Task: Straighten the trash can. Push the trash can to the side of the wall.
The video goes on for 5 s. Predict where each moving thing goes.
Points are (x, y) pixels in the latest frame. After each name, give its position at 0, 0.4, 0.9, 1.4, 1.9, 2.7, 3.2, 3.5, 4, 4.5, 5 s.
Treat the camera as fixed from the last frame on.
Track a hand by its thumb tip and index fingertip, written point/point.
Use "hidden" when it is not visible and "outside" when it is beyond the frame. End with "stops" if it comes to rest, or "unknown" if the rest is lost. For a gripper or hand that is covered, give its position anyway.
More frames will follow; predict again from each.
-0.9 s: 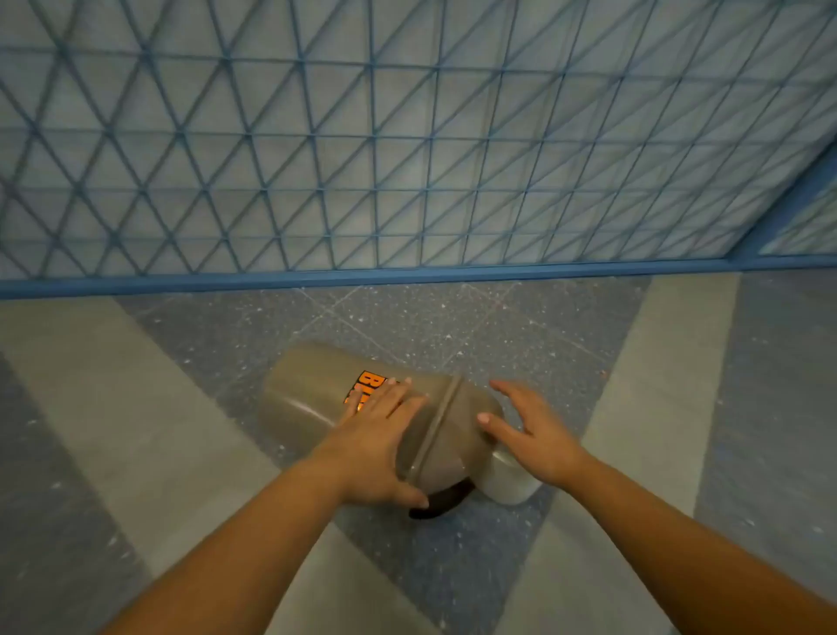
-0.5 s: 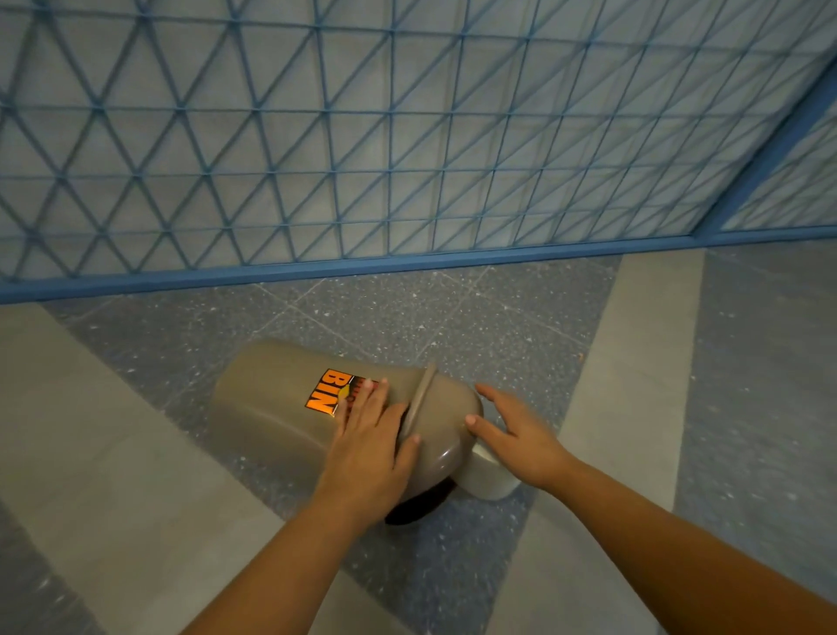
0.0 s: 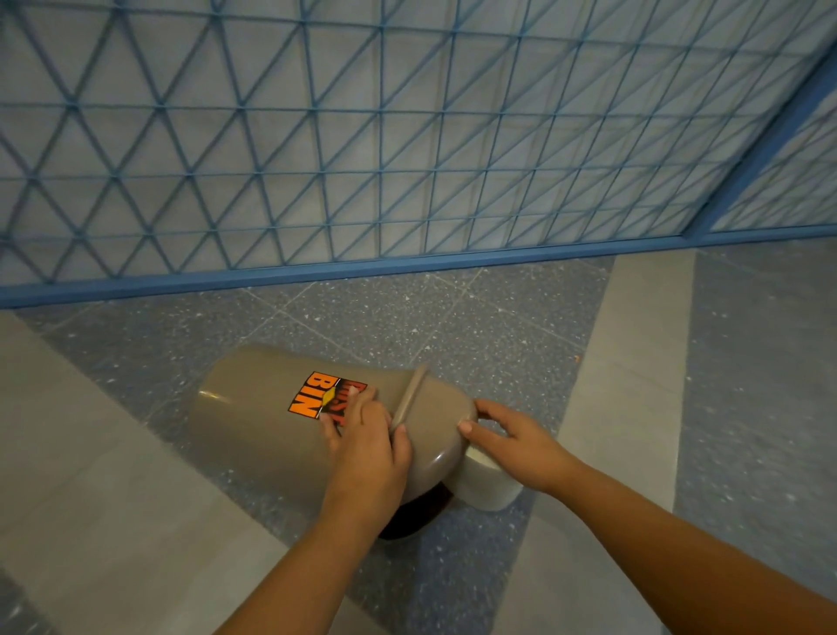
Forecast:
brown trash can with white swing lid: (343, 432) (370, 405) (332, 382) (317, 392) (310, 387) (340, 284) (357, 259) stops
left hand: (397, 422)/(392, 431) (319, 338)/(315, 359) (232, 366)/(252, 364) (210, 388)/(242, 385) (220, 434)/(231, 422) (274, 285)/(282, 282) (300, 258)/(301, 255) stops
right hand: (461, 422)/(455, 411) (537, 312)/(480, 322) (415, 343)/(407, 317) (389, 352)/(397, 308) (394, 405)/(417, 343) (408, 276)/(429, 258) (422, 248)/(441, 235) (420, 249)/(440, 236) (420, 249)/(439, 235) (421, 248)/(439, 236) (421, 250)/(421, 249)

